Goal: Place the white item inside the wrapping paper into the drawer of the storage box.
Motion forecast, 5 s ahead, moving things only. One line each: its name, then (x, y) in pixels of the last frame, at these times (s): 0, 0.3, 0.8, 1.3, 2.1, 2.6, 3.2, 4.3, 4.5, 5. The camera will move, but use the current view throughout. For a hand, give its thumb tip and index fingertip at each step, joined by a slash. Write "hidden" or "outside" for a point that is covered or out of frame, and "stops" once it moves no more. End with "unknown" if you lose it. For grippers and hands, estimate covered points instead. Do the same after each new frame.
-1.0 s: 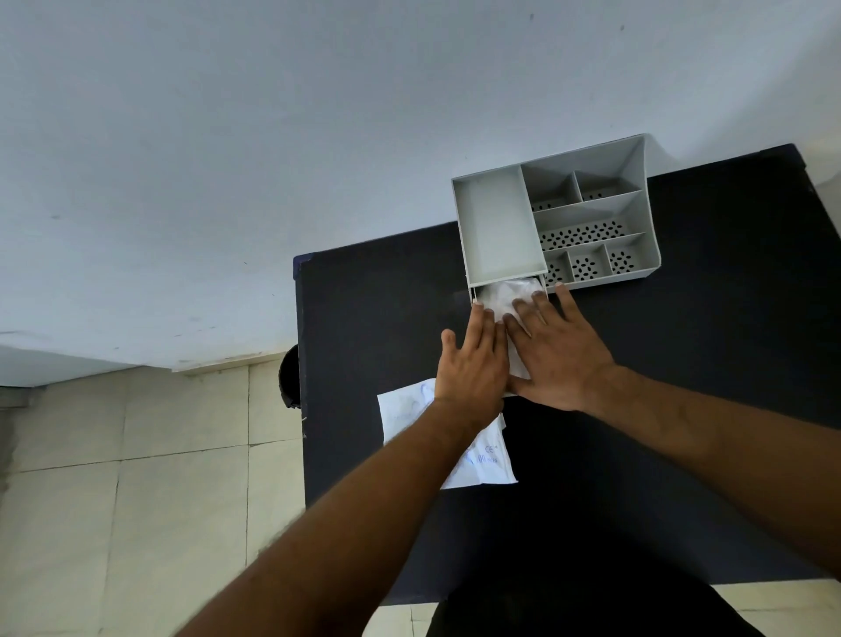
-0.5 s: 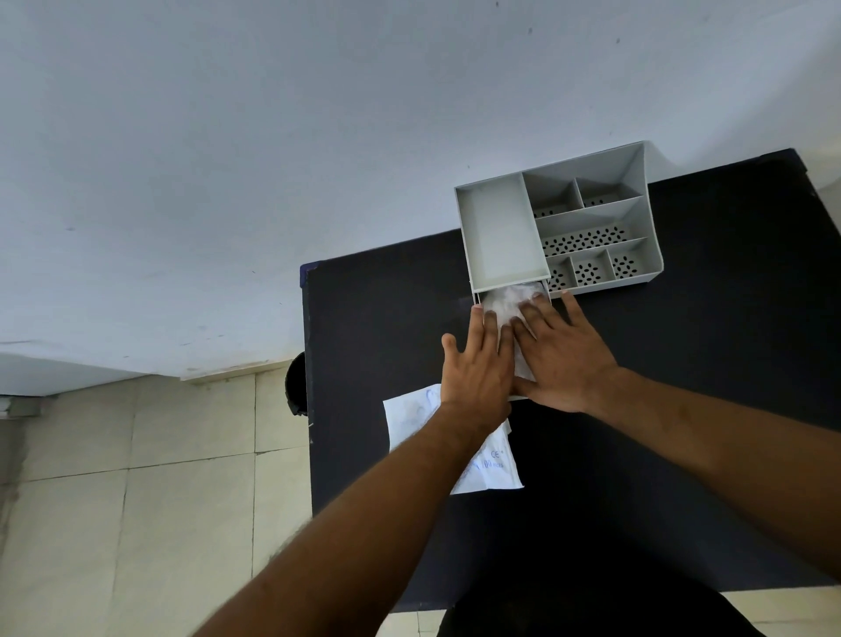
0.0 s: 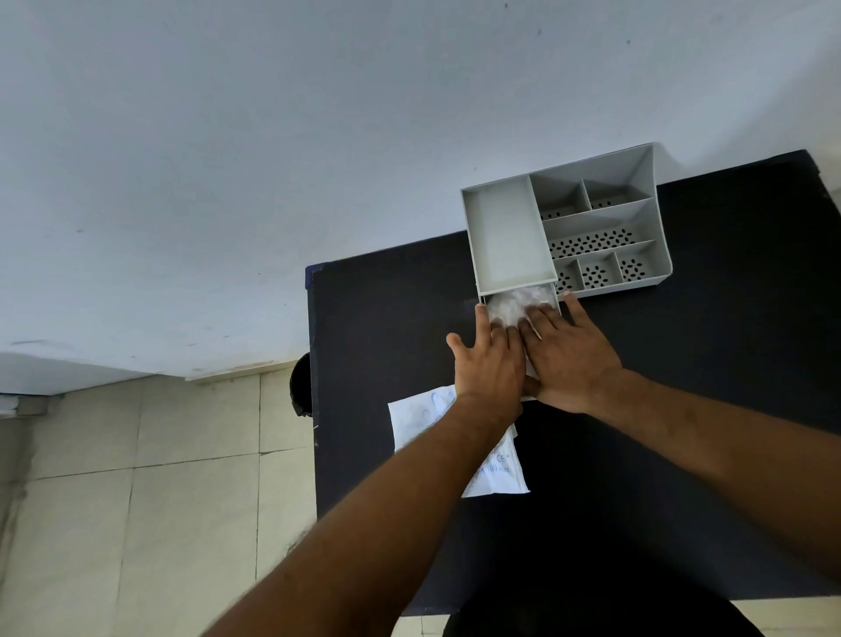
small grey plastic drawer: (526, 343) (527, 342) (526, 340) (521, 332) (519, 326) (519, 325) (519, 322) (517, 303) (513, 294) (514, 293)
left hand: (523, 390)/(503, 329) (522, 397)/(504, 329) (517, 390)/(504, 344) (504, 368)/(497, 320) (498, 348)/(500, 332) (498, 352)/(502, 349) (502, 354)/(502, 340) (498, 326)/(501, 276) (492, 312)/(497, 282) (495, 320)/(496, 287)
right hand: (510, 375)/(521, 316) (518, 368)/(527, 311) (513, 357)/(523, 300) (516, 339)/(517, 302) (517, 355)/(520, 321) (534, 347)/(527, 330) (540, 348)/(532, 337) (545, 319)/(528, 278) (545, 307)/(523, 269) (534, 295)/(517, 266)

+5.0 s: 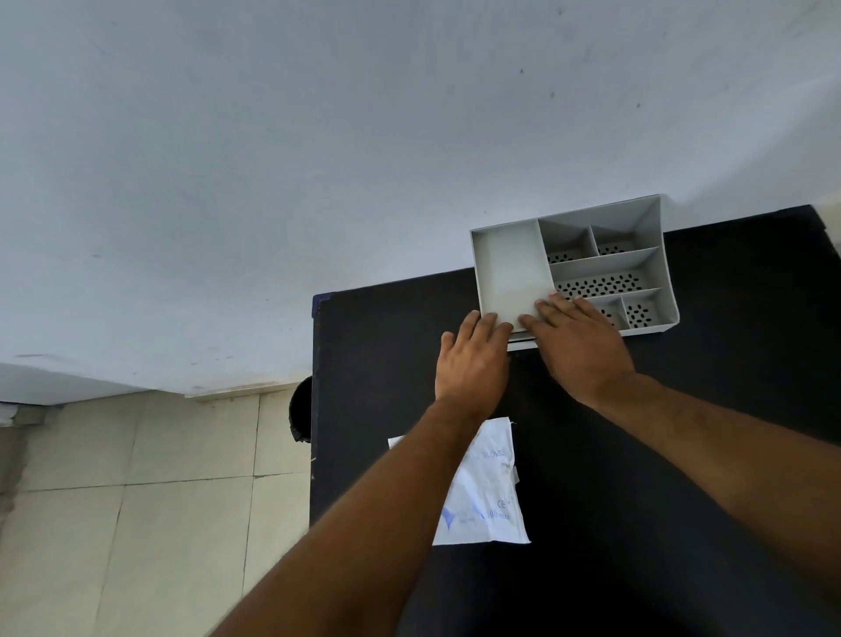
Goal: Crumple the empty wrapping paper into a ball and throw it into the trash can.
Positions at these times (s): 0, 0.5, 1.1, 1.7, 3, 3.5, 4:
white wrapping paper with blue writing: (467, 485) (467, 485) (483, 530) (413, 568) outside outside (45, 607)
left hand: (501, 362)/(502, 328) (447, 448)/(413, 409) (460, 568)/(431, 498) (409, 543)/(415, 530) outside outside (51, 600)/(89, 603)
right hand: (541, 339)/(524, 309) (471, 447)/(456, 395) (473, 505)/(456, 475) (431, 561)/(413, 571) outside outside (54, 627)/(63, 614)

